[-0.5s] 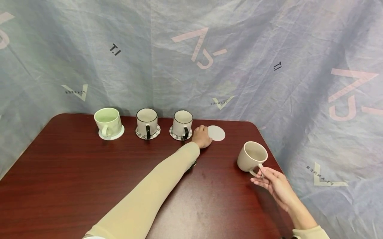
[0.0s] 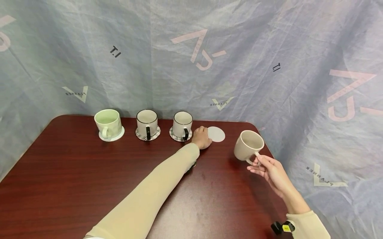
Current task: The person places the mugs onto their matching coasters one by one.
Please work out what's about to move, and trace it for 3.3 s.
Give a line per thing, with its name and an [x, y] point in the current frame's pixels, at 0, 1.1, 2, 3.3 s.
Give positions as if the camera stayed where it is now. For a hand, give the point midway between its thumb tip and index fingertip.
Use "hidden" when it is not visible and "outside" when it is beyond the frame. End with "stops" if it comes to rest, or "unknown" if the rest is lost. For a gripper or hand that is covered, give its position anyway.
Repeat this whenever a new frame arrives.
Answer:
beige ceramic mug: [248, 146] [228, 128] [222, 125] hidden
right hand: [256, 160] [233, 138] [226, 134] unknown

